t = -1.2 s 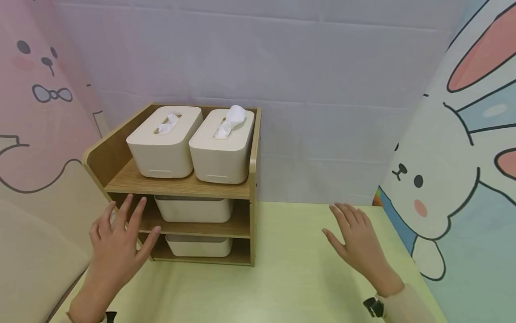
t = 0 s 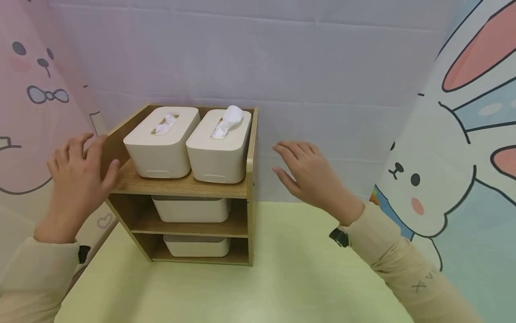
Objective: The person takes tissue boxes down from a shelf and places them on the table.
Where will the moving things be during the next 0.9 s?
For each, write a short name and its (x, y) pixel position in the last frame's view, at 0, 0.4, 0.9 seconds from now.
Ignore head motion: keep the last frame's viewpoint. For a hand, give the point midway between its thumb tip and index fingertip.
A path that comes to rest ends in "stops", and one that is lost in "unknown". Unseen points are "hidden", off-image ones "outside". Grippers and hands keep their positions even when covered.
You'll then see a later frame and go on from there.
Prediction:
right hand: (273, 159) (243, 145) (219, 152)

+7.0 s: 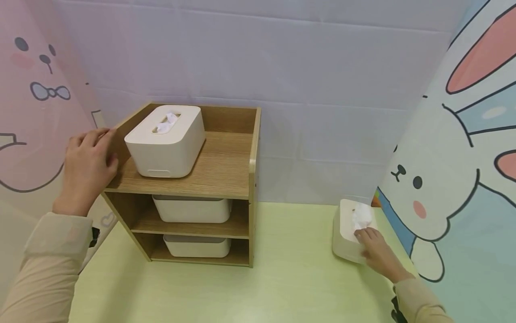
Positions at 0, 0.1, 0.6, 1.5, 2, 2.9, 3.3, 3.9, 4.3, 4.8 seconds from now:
cream tissue box: (354, 231) (356, 231) (362, 228) (368, 234) stops
right hand: (359, 243) (363, 244) (372, 244) (367, 237) (350, 207) (290, 164) (267, 152) (212, 148) (185, 151) (163, 146)

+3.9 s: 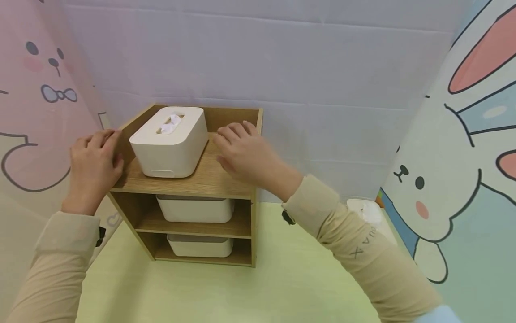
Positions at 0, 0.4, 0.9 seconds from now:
right hand: (215, 148) (188, 151) (167, 146)

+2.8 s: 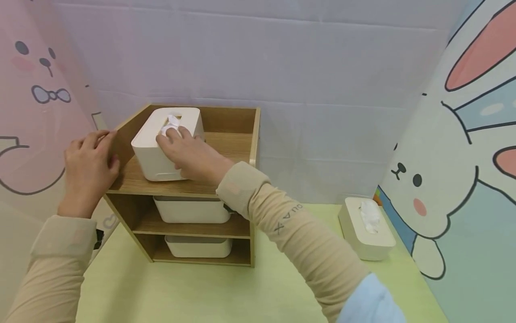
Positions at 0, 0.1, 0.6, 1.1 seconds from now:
cream tissue box: (168, 144) (168, 143) (171, 132) (187, 111)
right hand: (169, 155) (170, 155) (174, 144) (193, 124)

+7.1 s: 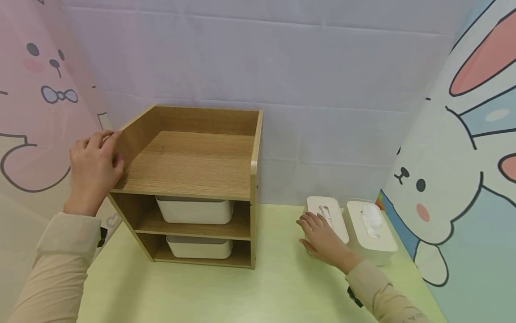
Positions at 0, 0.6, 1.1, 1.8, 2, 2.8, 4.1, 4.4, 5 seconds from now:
cream tissue box: (195, 210) (195, 210) (195, 210) (195, 210) (195, 210) (195, 209) (194, 217) (194, 217) (194, 222)
right hand: (297, 230) (274, 249) (253, 270) (221, 246) (214, 233) (209, 206) (206, 222) (213, 216) (198, 231)

